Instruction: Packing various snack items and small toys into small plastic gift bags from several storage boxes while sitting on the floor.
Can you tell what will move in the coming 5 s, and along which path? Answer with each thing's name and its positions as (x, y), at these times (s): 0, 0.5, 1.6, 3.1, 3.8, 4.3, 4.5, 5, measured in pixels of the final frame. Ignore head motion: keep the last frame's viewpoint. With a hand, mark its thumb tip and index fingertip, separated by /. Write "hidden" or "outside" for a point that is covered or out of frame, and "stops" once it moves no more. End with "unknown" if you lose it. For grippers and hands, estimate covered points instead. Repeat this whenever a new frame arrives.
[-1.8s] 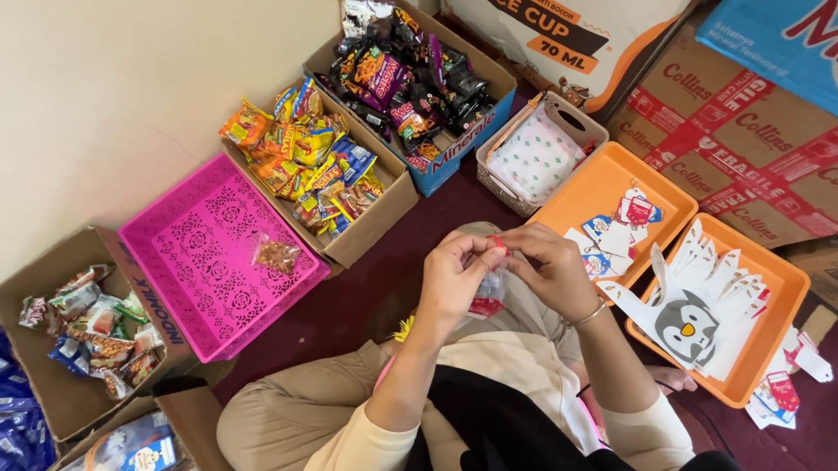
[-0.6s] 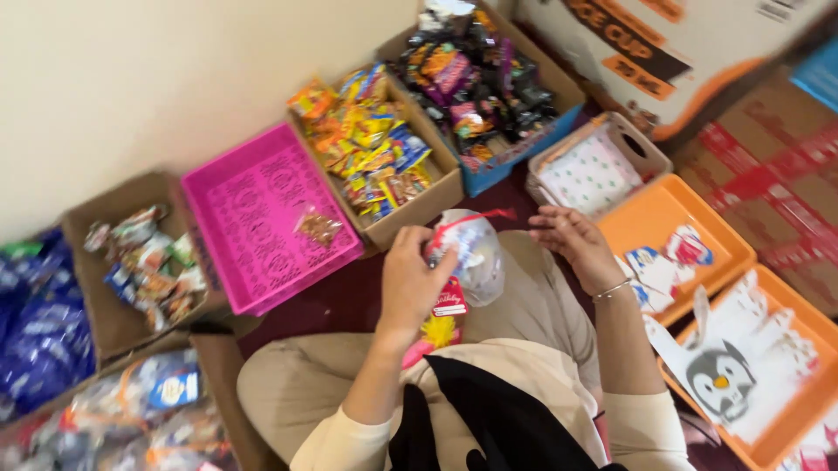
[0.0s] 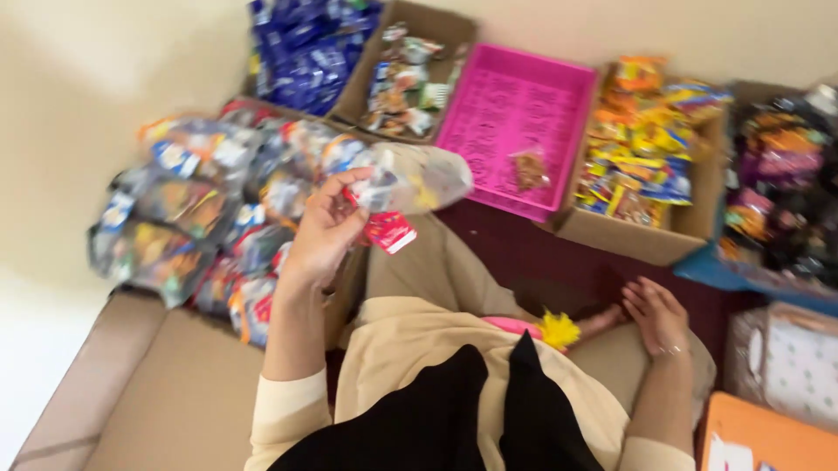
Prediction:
filled gift bag with red drawstring: (412, 179) (183, 269) (193, 275) hidden hidden hidden hidden hidden
green-patterned gift bag with black drawstring: (801, 370) hidden hidden (789, 365) (798, 360) (674, 287) (635, 309) (652, 287)
left hand: (364, 208)/(369, 176) (156, 221)/(139, 227) (150, 251)/(100, 241) (524, 288)/(520, 285) (524, 290)/(521, 287) (729, 281)/(709, 221) (736, 267)/(736, 215) (687, 273)/(723, 241)
right hand: (650, 287)/(644, 277) (642, 283)/(638, 276) (645, 283)/(641, 278) outside outside (764, 326)/(791, 315) (752, 319)/(764, 311) (746, 314)/(738, 294)

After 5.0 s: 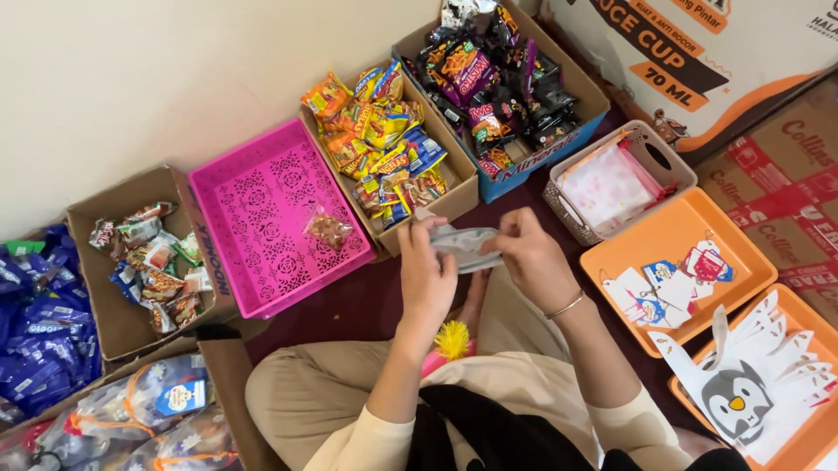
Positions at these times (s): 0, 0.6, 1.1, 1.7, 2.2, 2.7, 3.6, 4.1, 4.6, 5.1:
green-patterned gift bag with black drawstring: (463, 247) (458, 170) (463, 122) (463, 119) (477, 137) (475, 181) (417, 202) (407, 194) (330, 173) (345, 177)
purple and black snack packet: hidden hidden (512, 91) (494, 115) (581, 103) (540, 170) (451, 208) (419, 204) (325, 190) (346, 191)
yellow and brown snack packet: hidden hidden hidden hidden hidden hidden hidden hidden (407, 197) (416, 152)
left hand: (448, 259)/(444, 221) (436, 184)/(440, 154) (433, 143)/(436, 101) (434, 135)/(436, 100) (449, 152)/(452, 112) (487, 196)/(492, 153) (482, 235)/(494, 205) (405, 210)/(398, 162) (315, 199)/(287, 155) (335, 205)/(312, 153)
right hand: (506, 249)/(488, 243) (507, 148)/(508, 130) (488, 106)/(508, 86) (511, 129)/(512, 130) (595, 108)/(636, 84) (582, 179)/(600, 170) (485, 230)/(481, 215) (434, 182)/(425, 162) (417, 193)/(420, 176) (411, 167)/(426, 138)

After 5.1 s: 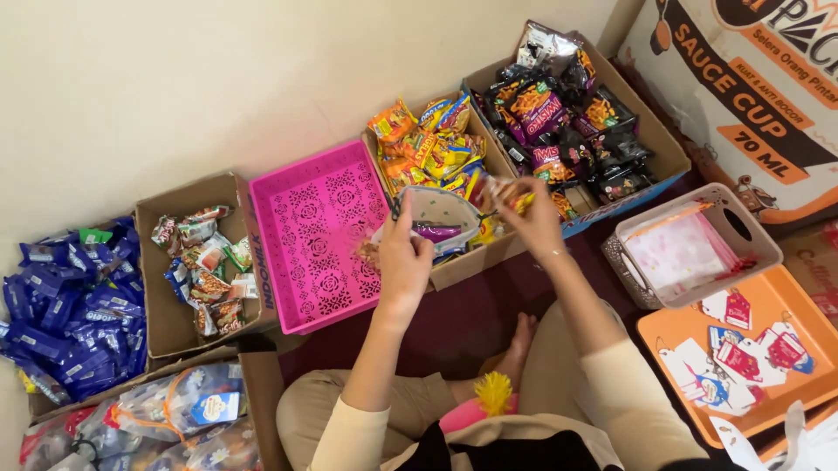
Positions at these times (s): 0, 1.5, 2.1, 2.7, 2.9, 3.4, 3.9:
green-patterned gift bag with black drawstring: (437, 218) (425, 228) (290, 263) (115, 335) (116, 330) (109, 332) (164, 317)
yellow and brown snack packet: (505, 198) (435, 224) (286, 267) (103, 341) (107, 336) (101, 338) (154, 324)
left hand: (422, 245)/(409, 192) (475, 283)/(484, 229) (289, 304)/(247, 267) (116, 370)/(44, 355) (123, 365)/(56, 348) (109, 364)/(50, 342) (174, 352)/(114, 325)
right hand: (498, 212)/(518, 184) (473, 225)/(484, 233) (324, 231)/(309, 224) (239, 323)/(237, 315) (221, 332)/(226, 324) (209, 328)/(217, 317) (287, 259)/(280, 243)

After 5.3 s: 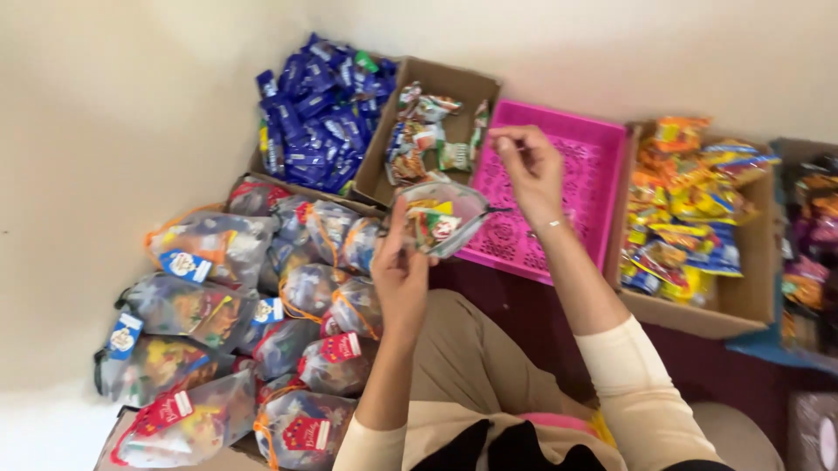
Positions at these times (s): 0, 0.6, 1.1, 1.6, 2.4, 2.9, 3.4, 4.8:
green-patterned gift bag with black drawstring: (443, 218) (283, 180) (301, 169) (446, 196) (659, 295) (704, 341) (666, 334) (678, 324)
yellow and brown snack packet: (428, 211) (274, 173) (292, 162) (439, 188) hidden hidden hidden hidden
small white, green and orange snack packet: (439, 229) (281, 185) (297, 175) (444, 202) (598, 284) (721, 351) hidden hidden
blue Goriorio cookie packet: hidden hidden (342, 149) (485, 182) (707, 343) (782, 398) (719, 354) (700, 312)
left hand: (419, 257)/(398, 206) (268, 206)/(225, 167) (284, 195)/(248, 153) (427, 228)/(414, 176) (664, 353)/(734, 311) (676, 369)/(735, 317) (674, 374)/(725, 326) (666, 295)/(692, 271)
right hand: (497, 143)/(488, 134) (327, 188)/(320, 172) (341, 158)/(338, 153) (515, 209)/(525, 196) (705, 363)/(724, 350) (800, 399)/(784, 373) (715, 372)/(729, 378) (744, 347)/(723, 340)

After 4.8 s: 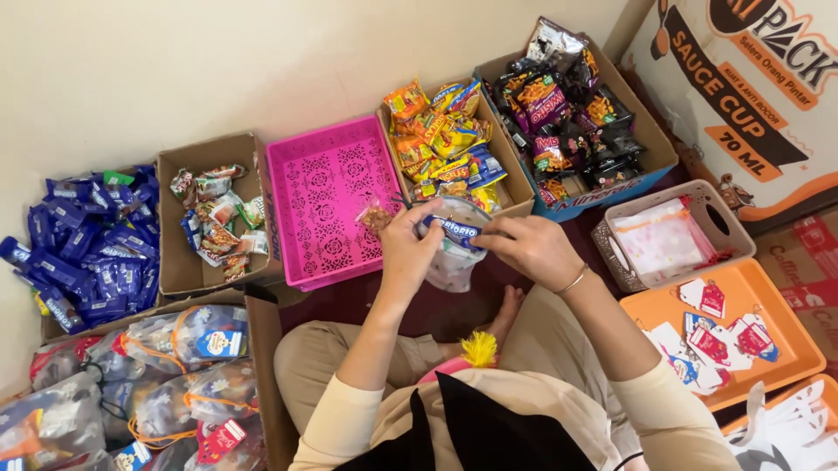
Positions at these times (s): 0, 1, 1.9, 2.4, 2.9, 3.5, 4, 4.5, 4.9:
green-patterned gift bag with black drawstring: (453, 249) (507, 247) (592, 279) (605, 276) (621, 270) (621, 269) (620, 269) (619, 271) (613, 273)
blue Goriorio cookie packet: (456, 232) (511, 227) (591, 265) (616, 280) (625, 275) (625, 272) (624, 272) (624, 273) (618, 275)
red and white gift tag: hidden hidden hidden hidden hidden (680, 305) (667, 306) (682, 304) (714, 270)
left hand: (438, 231)/(442, 202) (456, 203)/(468, 185) (608, 277)/(611, 242) (643, 255)/(627, 260) (643, 254)/(626, 261) (639, 250)/(625, 259) (640, 250)/(624, 259) (637, 253)/(622, 261) (634, 259)/(623, 260)
right hand: (493, 239)/(482, 242) (587, 237)/(583, 236) (741, 250)/(710, 268) (731, 310)/(731, 303) (691, 287)/(688, 277) (696, 299)/(700, 289) (679, 295)/(677, 292) (683, 305)/(682, 301) (737, 284)/(738, 279)

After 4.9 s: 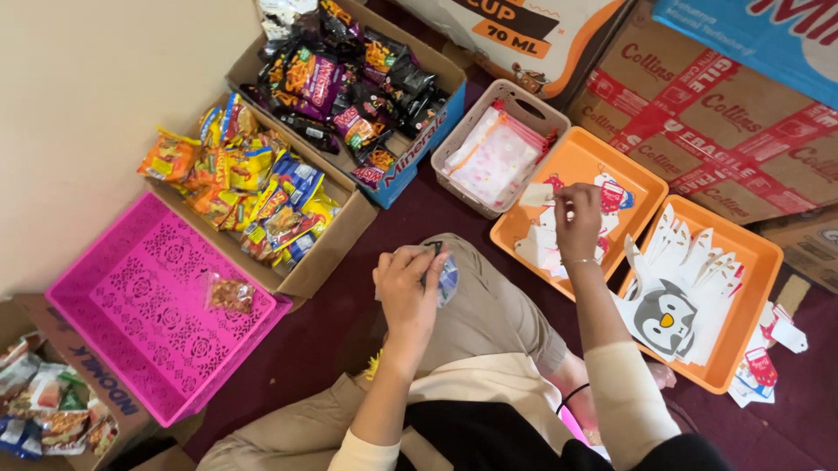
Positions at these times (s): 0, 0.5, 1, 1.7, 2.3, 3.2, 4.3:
green-patterned gift bag with black drawstring: (441, 277) (438, 288) (442, 296) (432, 281) (459, 314) (400, 329) (402, 330)
blue Goriorio cookie packet: (446, 276) (450, 291) (452, 304) hidden hidden hidden hidden
red and white gift tag: (537, 195) (476, 264) (462, 275) (461, 260) (448, 303) hidden hidden
left hand: (450, 254)/(444, 257) (455, 270)/(443, 266) (457, 280)/(456, 278) (411, 286)/(400, 285) (440, 297)/(454, 298) (386, 312)/(386, 313) (406, 326)/(384, 316)
right hand: (560, 197)/(557, 194) (489, 264)/(492, 252) (456, 280)/(452, 261) (521, 234)/(519, 240) (435, 240)/(431, 252) (403, 301)/(403, 302) (459, 250)/(451, 272)

